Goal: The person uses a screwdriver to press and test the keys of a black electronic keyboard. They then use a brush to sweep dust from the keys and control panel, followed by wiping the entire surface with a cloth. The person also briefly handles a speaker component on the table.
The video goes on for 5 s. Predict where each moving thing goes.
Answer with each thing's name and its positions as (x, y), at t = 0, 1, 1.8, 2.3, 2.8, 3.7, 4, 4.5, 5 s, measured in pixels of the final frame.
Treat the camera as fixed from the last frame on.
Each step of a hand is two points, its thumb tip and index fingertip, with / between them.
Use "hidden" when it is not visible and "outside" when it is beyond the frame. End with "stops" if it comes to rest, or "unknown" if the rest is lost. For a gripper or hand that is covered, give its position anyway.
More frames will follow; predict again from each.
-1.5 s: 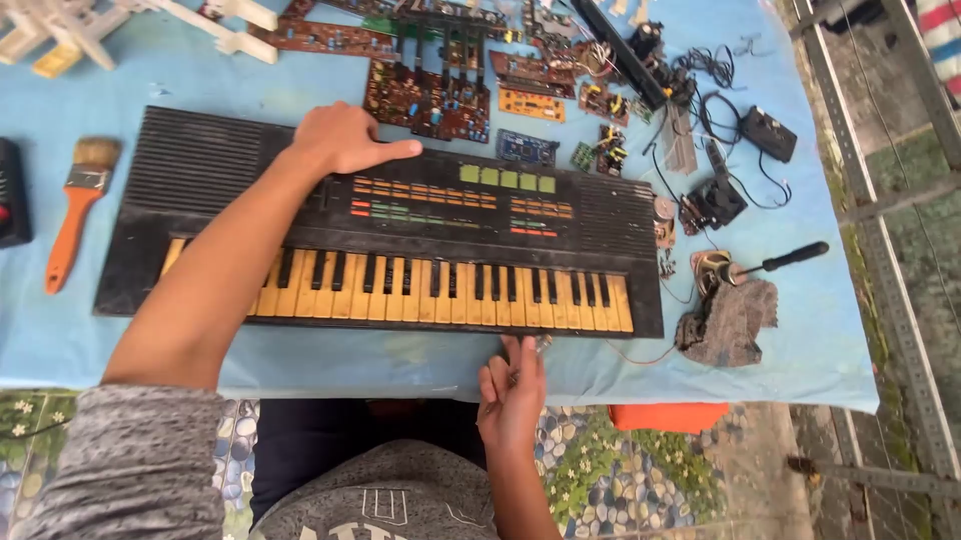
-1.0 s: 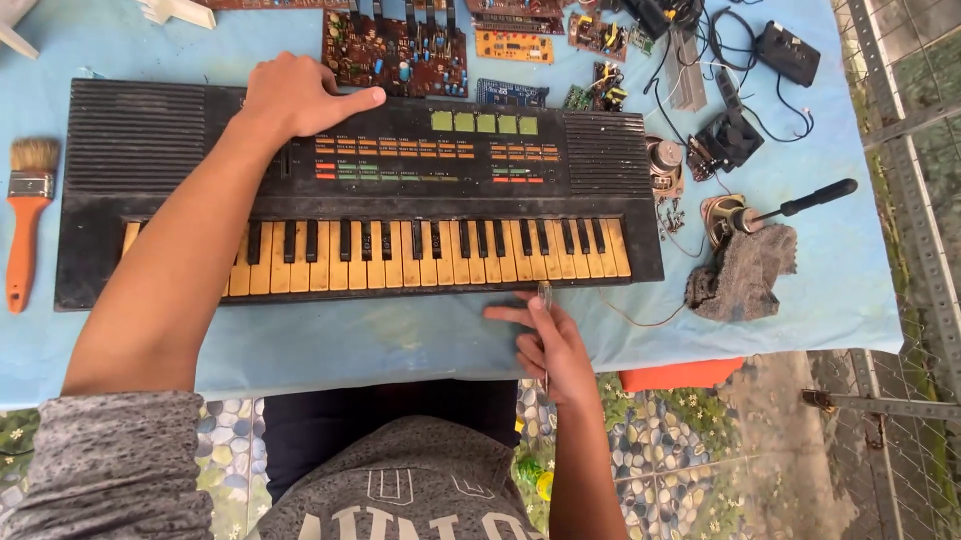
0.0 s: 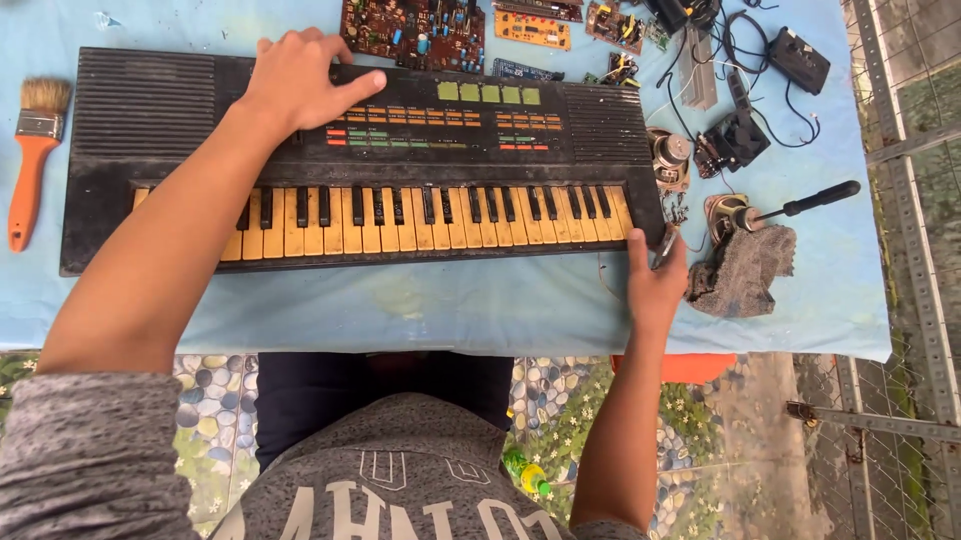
black electronic keyboard: (375, 165) (352, 168) (366, 162) stops
small clear-handled screwdriver: (665, 247) (671, 247) (613, 76) (585, 40) (280, 43) (256, 57) (275, 29) (267, 135) (282, 22)
left hand: (379, 79)/(347, 60) (331, 259)/(331, 229) (353, 257)/(350, 224) (349, 255)/(347, 223) (345, 257)/(343, 227) (302, 192)/(268, 129) (328, 7)/(285, 48) (302, 96)/(276, 150) outside/(293, 50)
right hand: (638, 231)/(662, 223) (649, 239)/(650, 247) (626, 58)/(647, 22) (584, 40)/(583, 25) (282, 32)/outside (316, 29)/outside (510, 136)/(471, 127) (517, 140)/(494, 143) (513, 143)/(493, 145)

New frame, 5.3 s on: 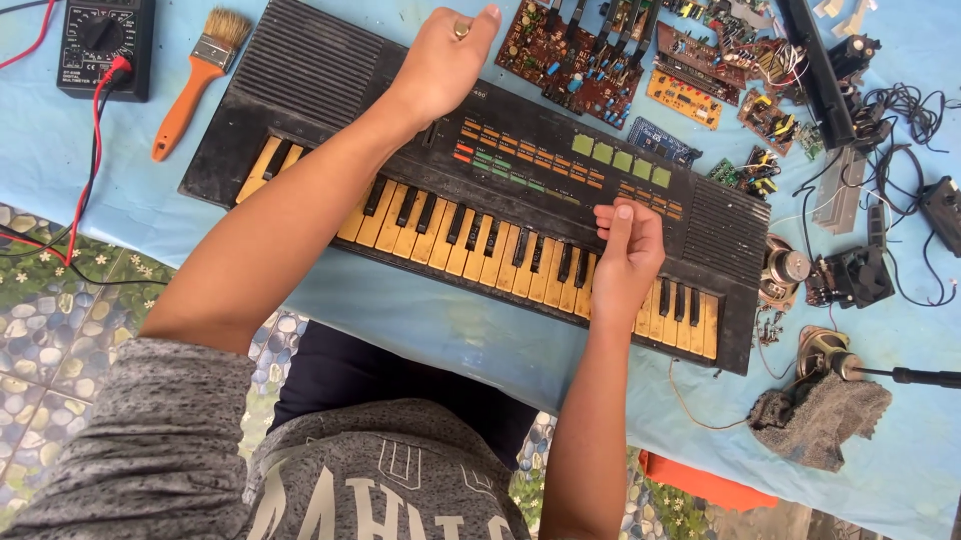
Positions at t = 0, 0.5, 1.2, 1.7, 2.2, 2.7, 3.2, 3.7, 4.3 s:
small clear-handled screwdriver: (461, 29) (437, 55) (440, 87) (454, 31) (469, 38) (458, 53) (422, 55) (430, 45) (475, 6)
left hand: (496, 13)/(455, 56) (476, 29)/(436, 81) (480, 56)/(434, 106) (494, 4)/(460, 62) (506, 20)/(469, 66) (511, 42)/(452, 82) (460, 11)/(438, 87) (474, 18)/(439, 73) outside
right hand: (625, 209)/(616, 204) (522, 229)/(556, 186) (523, 229)/(562, 187) (527, 217)/(572, 182) stops

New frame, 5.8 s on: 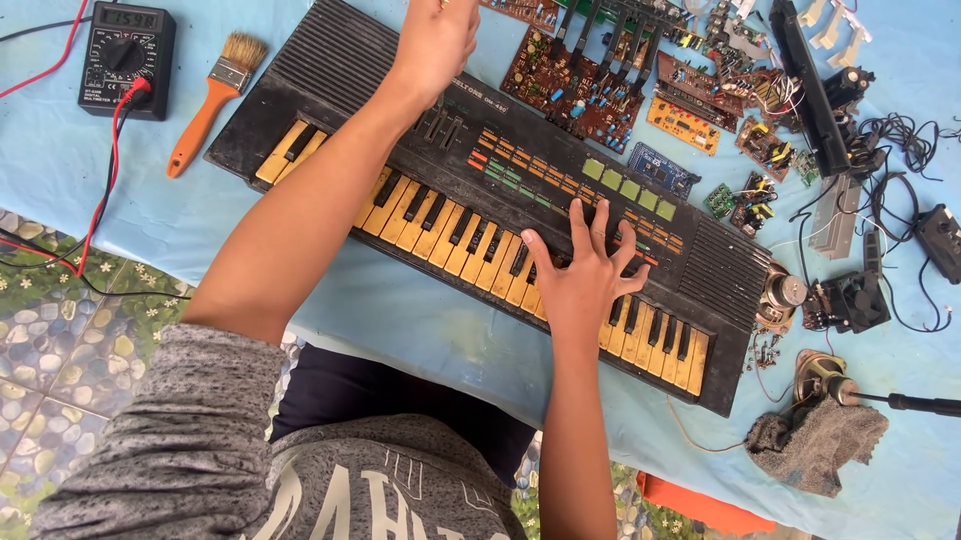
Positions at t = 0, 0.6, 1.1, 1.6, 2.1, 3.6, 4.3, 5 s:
small clear-handled screwdriver: hidden (433, 39) (442, 17) (421, 26) hidden (395, 39) (594, 258) (751, 430)
left hand: outside/(447, 33) (468, 18)/(438, 72) outside/(455, 49) (460, 12)/(431, 62) outside/(381, 50) (436, 19)/(397, 70) (526, 385)/(503, 347) (498, 330)/(508, 295)
right hand: (527, 237)/(570, 205) (526, 237)/(571, 205) (526, 237)/(570, 206) (527, 237)/(570, 205) (527, 238)/(570, 206) (527, 238)/(571, 208) (520, 295)/(538, 250) (753, 423)/(757, 409)

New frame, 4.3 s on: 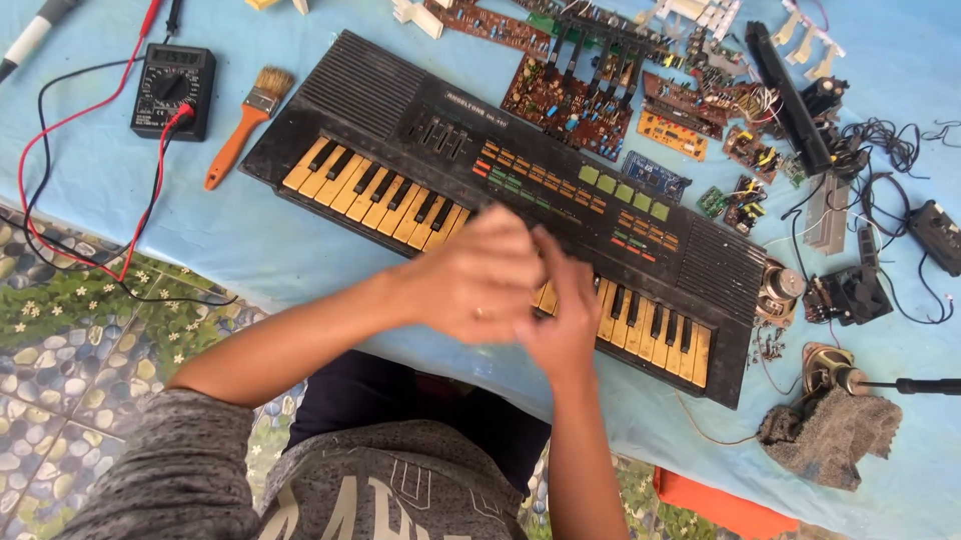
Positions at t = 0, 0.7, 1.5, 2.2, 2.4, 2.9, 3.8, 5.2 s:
small clear-handled screwdriver: (598, 257) (763, 423) (760, 392) (739, 423) (730, 436) (726, 414) stops
left hand: (528, 333)/(507, 310) (505, 321)/(512, 286) (488, 283)/(477, 233) (422, 271)/(408, 212) (422, 266)/(409, 213) (418, 263)/(418, 227) (379, 245)/(435, 233) (474, 228)/(460, 177)
right hand: (523, 282)/(537, 237) (757, 404)/(761, 392) (737, 392)/(720, 405) (720, 395)/(728, 384) (743, 407)/(749, 394) (518, 328)/(556, 294) (526, 309)/(531, 289) (507, 312)/(523, 295)

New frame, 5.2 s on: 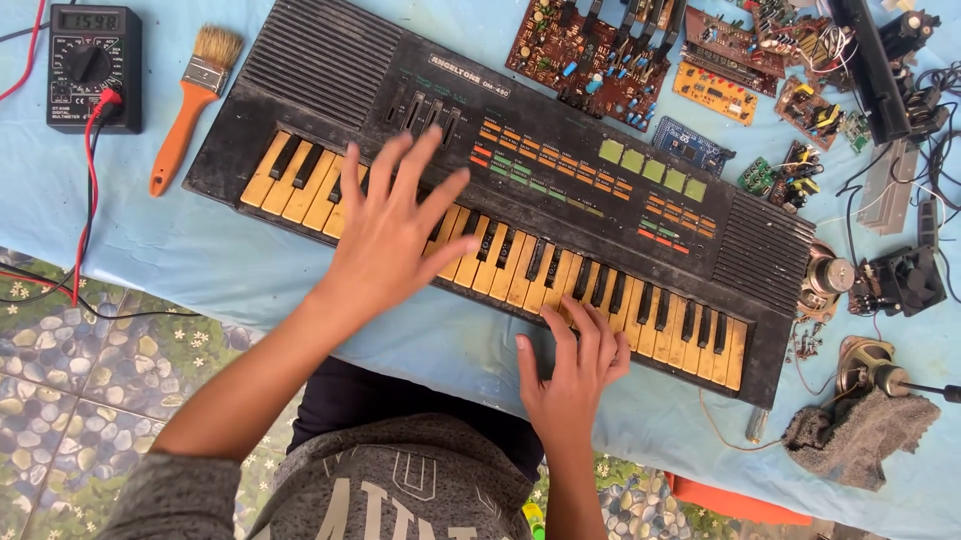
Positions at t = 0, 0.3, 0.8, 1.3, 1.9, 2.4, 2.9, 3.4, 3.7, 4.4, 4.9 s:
left hand: (483, 239)/(464, 176) (515, 201)/(496, 156) (533, 222)/(520, 160) (504, 204)/(483, 154) (482, 335)/(486, 254) (431, 313)/(436, 250) (380, 287)/(361, 216) (348, 252)/(309, 193) (350, 248)/(265, 183) (363, 249)/(329, 217) (453, 341)/(458, 289)
right hand: (524, 335)/(542, 313) (525, 335)/(540, 311) (527, 332)/(542, 310) (528, 334)/(543, 312) (541, 331)/(563, 309) (589, 349)/(613, 322) (623, 362)/(663, 340) (650, 380)/(710, 368) (645, 382)/(712, 371) (631, 384)/(676, 367) (514, 371)/(552, 325)

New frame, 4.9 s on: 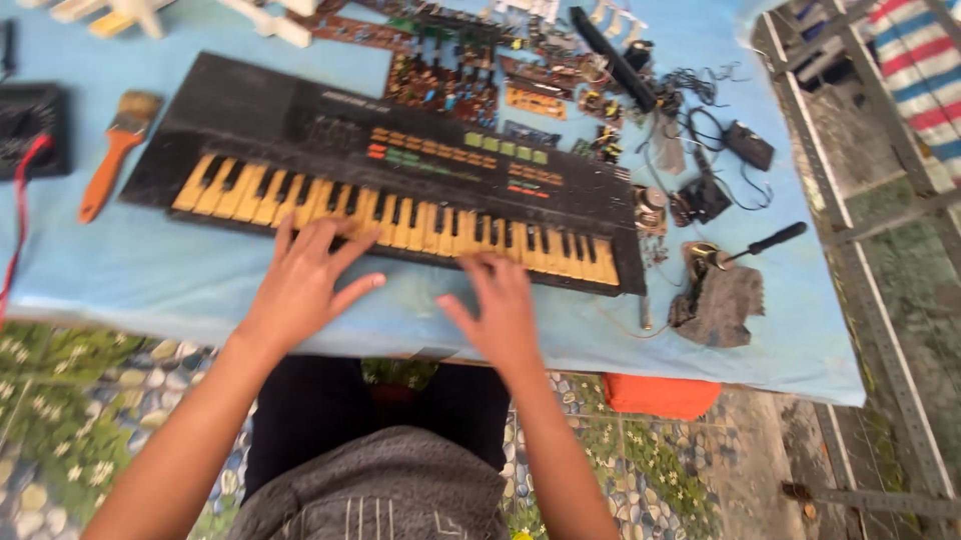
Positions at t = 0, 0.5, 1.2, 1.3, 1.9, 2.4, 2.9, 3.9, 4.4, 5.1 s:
small clear-handled screwdriver: (646, 309) (646, 309) (646, 309) (646, 309) (646, 309) (616, 263) (583, 211) (519, 216) stops
left hand: (381, 280)/(376, 239) (412, 284)/(408, 238) (374, 264)/(360, 213) (377, 272)/(364, 223) (400, 269)/(397, 206) (407, 272)/(404, 219) (387, 260)/(384, 218) (357, 249)/(345, 201) (426, 286)/(419, 227) (423, 284)/(408, 241)
right hand: (438, 299)/(458, 257) (379, 308)/(410, 242) (491, 299)/(512, 241) (484, 296)/(507, 249) (562, 268)/(590, 241) (638, 309)/(651, 306) (584, 235)/(588, 227) (530, 235)/(531, 223) stops

